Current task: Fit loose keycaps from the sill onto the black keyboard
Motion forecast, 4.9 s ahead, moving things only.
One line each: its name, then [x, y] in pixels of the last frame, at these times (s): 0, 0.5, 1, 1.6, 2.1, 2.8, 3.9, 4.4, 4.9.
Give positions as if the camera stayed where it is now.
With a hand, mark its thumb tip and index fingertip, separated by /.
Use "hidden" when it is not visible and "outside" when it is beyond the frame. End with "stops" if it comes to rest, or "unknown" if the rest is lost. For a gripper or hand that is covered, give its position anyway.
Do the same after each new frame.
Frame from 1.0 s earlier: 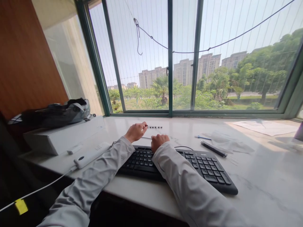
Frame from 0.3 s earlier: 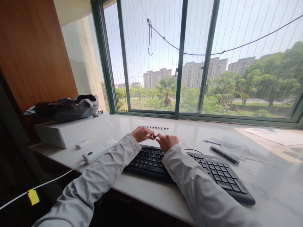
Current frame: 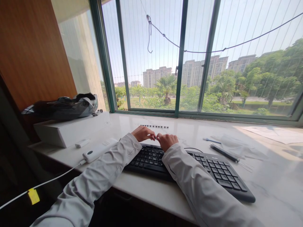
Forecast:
small black keycap: [156, 137] [156, 139] [156, 138] [150, 144] [149, 146] [148, 146] [148, 148] hidden hidden
left hand: [154, 139]/[156, 139] [154, 139]/[156, 139] [155, 139]/[155, 138] [149, 145]/[150, 144] [147, 147]/[147, 146] [147, 147]/[147, 146] [148, 149]/[144, 142] [141, 132]/[136, 132] [136, 132]/[132, 131]
right hand: [157, 139]/[159, 138] [158, 140]/[159, 138] [158, 140]/[159, 138] [153, 143]/[153, 144] [151, 146]/[150, 145] [151, 147]/[150, 146] [151, 150]/[151, 150] [153, 146]/[149, 143] [152, 148]/[149, 147]

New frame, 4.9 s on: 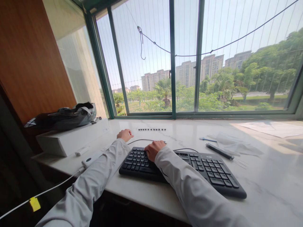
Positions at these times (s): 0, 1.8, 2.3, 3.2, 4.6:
small black keycap: [139, 130] [149, 144] [148, 143] [148, 150] [148, 149]
left hand: [134, 136]/[130, 136] [148, 143]/[148, 142] [147, 144]/[148, 143] [146, 150]/[148, 148] [146, 151]/[148, 149]
right hand: [148, 151]/[145, 150] [155, 146]/[156, 144] [149, 145]/[150, 141] [149, 150]/[150, 149] [149, 149]/[150, 149]

